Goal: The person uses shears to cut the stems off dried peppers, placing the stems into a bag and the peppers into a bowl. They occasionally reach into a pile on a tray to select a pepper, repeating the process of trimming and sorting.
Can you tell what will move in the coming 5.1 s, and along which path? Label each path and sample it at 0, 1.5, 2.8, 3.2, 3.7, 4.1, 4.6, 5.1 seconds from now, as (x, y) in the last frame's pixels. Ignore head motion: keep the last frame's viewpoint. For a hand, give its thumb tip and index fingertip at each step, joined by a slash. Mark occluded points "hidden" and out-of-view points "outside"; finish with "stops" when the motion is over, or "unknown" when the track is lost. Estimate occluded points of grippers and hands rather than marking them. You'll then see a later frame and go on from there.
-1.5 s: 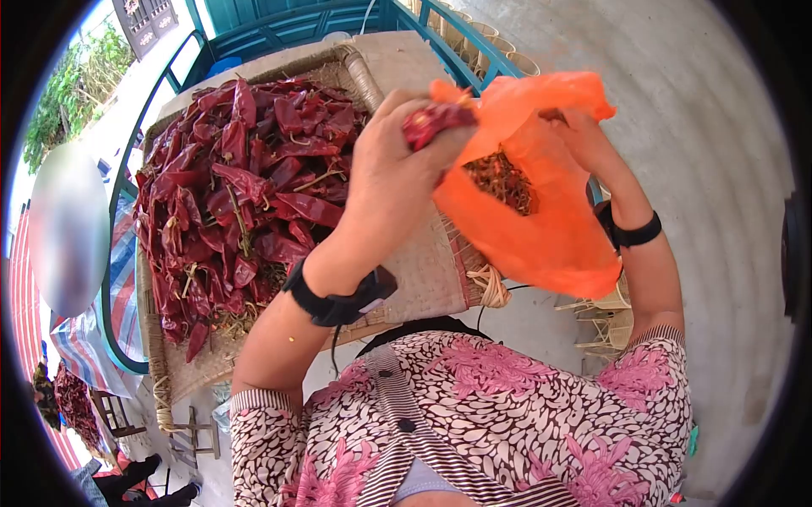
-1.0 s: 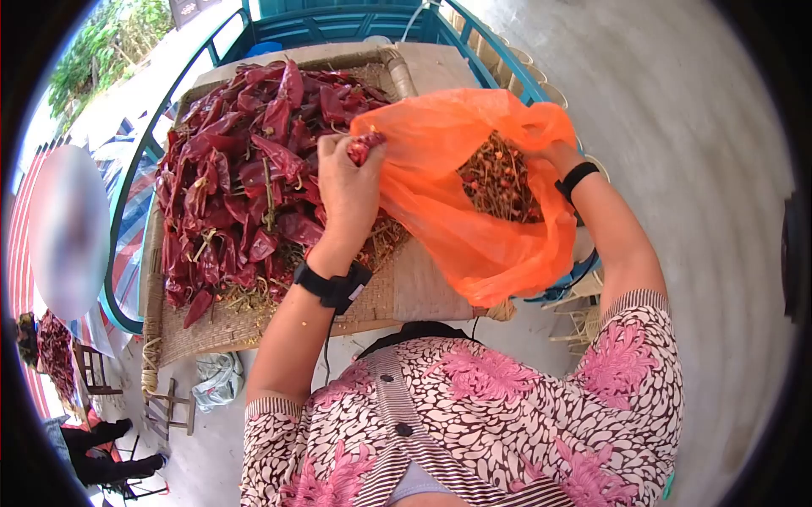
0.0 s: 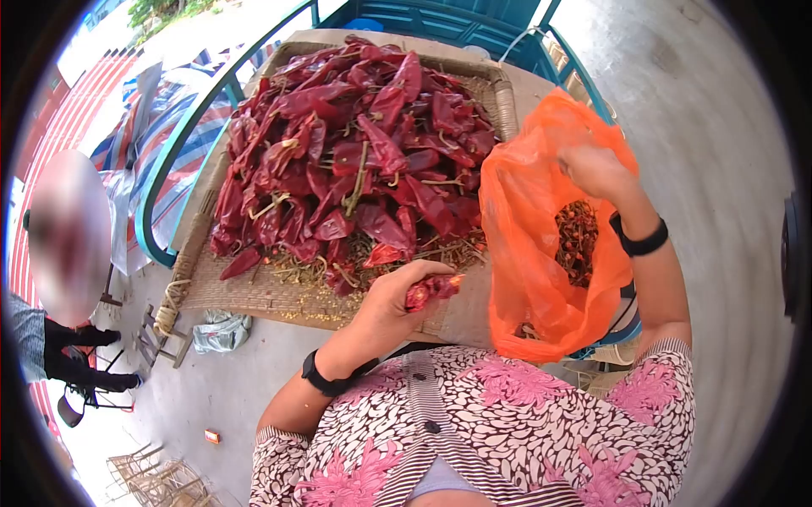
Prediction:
blue-handled shears: hidden (387, 278) (468, 302) (584, 217) (459, 130) (465, 140) (450, 240) (408, 285)
bunch of dried red peppers: (431, 290) (351, 287) (370, 291) (339, 290) (352, 306) (338, 284) (387, 300) (361, 311)
left hand: (441, 306)/(449, 274) (371, 287)/(356, 262) (368, 298)/(364, 283) (362, 296)/(347, 268) (373, 311)/(363, 293) (366, 284)/(352, 271) (408, 309)/(397, 284) (381, 314)/(358, 285)
right hand: (555, 160)/(563, 164) (375, 280)/(372, 267) (437, 295)/(445, 289) (573, 216)/(582, 202) (445, 137)/(459, 136) (452, 152)/(464, 150) (420, 257)/(426, 257) (374, 296)/(375, 284)

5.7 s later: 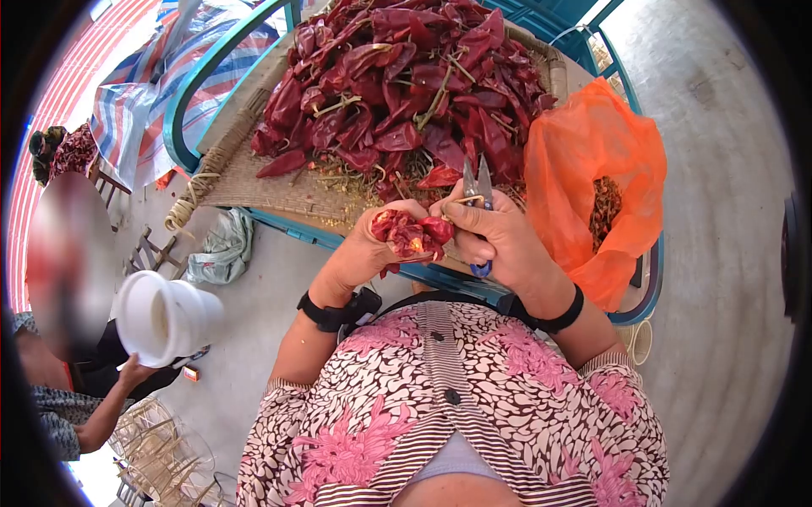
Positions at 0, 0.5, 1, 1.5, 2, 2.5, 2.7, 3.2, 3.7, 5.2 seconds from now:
blue-handled shears: (478, 209) (470, 219) (480, 209) (624, 205) (510, 235) (438, 213) (438, 212) (429, 212) (434, 209) (489, 207)
bunch of dried red peppers: (406, 236) (411, 220) (398, 229) (381, 224) (380, 227) (373, 235) (378, 237) (390, 244) (370, 240) (401, 241)
left hand: (428, 249)/(429, 230) (438, 223)/(433, 210) (418, 234)/(418, 209) (412, 235)/(407, 198) (407, 231)/(392, 187) (395, 232)/(388, 201) (398, 231)/(392, 203) (409, 233)/(406, 211) (394, 233)/(390, 208) (416, 245)/(416, 225)
right hand: (454, 204)/(447, 214) (442, 209)/(447, 200) (468, 189)/(462, 198) (605, 187)/(612, 181) (496, 252)/(491, 214) (441, 228)/(436, 199) (439, 225)/(434, 198) (431, 220)/(423, 228) (425, 231)/(424, 211) (484, 178)/(464, 188)

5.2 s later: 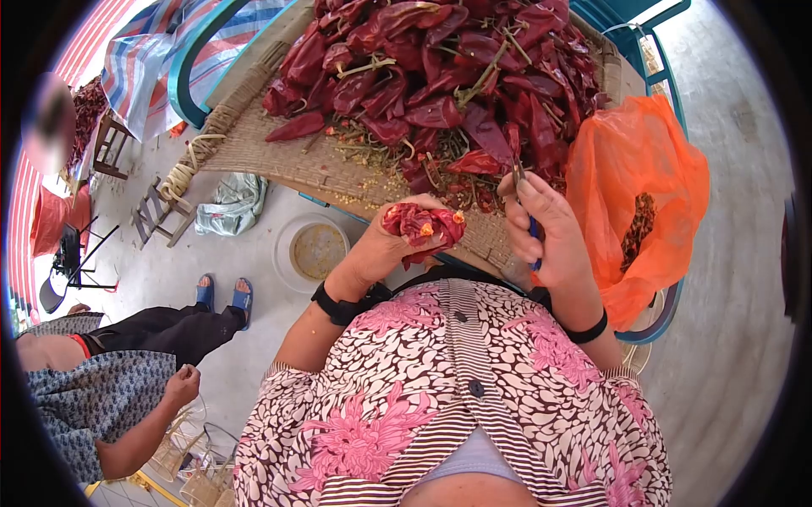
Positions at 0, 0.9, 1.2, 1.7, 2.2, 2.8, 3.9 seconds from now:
blue-handled shears: (528, 213) (535, 222) (537, 224) (519, 244) (512, 250) hidden (575, 223)
bunch of dried red peppers: (422, 227) (439, 234) (429, 241) (292, 254) (308, 256) (329, 259) (329, 259)
dried red pepper: (296, 127) (296, 127) (296, 127) (296, 127) (296, 127) (338, 120) (513, 198)
left hand: (440, 239)/(443, 215) (456, 250)/(464, 219) (441, 261)/(452, 227) (308, 261)/(296, 249) (301, 216)/(293, 202) (344, 135)/(335, 104) (513, 205)/(522, 188)
right hand: (528, 179)/(504, 186) (478, 229)/(481, 221) (549, 186)/(521, 204) (526, 206)/(500, 222) (522, 210)/(495, 223) (503, 229)/(488, 226) (571, 234)/(569, 206)

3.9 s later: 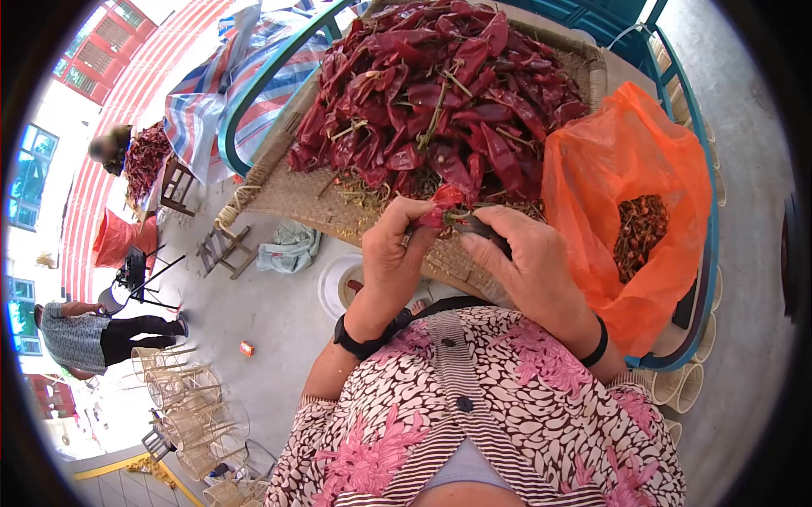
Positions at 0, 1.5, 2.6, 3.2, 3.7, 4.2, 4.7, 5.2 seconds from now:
blue-handled shears: (482, 232) (463, 240) (513, 230) (522, 255) (555, 241) (538, 217) (436, 223) (453, 211)
dried red pepper: (429, 219) (422, 234) (411, 161) (400, 90) (472, 189) (458, 230) (402, 207) (378, 207)
dried red pepper: hidden hidden hidden (420, 73) (512, 182) (476, 198) (414, 203) (412, 215)
left hand: (434, 225)/(433, 210) (438, 246)/(435, 213) (424, 167)/(411, 155) (415, 87)/(398, 76) (512, 190)/(510, 177) (470, 222)/(463, 172) (425, 209)/(420, 201) (403, 222)/(412, 206)
right hand: (470, 242)/(480, 218) (440, 229)/(444, 216) (495, 234)/(492, 228) (505, 253)/(498, 249) (541, 217)/(538, 205) (502, 211)/(510, 212) (420, 207)/(425, 204) (453, 163)/(440, 171)

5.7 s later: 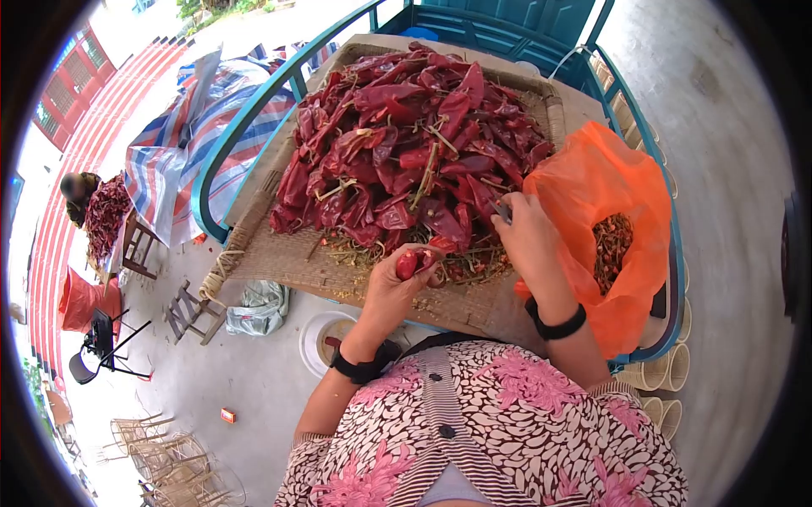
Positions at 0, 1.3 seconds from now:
blue-handled shears: (504, 212) (459, 270)
dried red pepper: (406, 265) (415, 280)
left hand: (435, 269)/(434, 254) (423, 280)/(413, 254)
right hand: (499, 218)/(511, 206) (435, 264)/(439, 252)

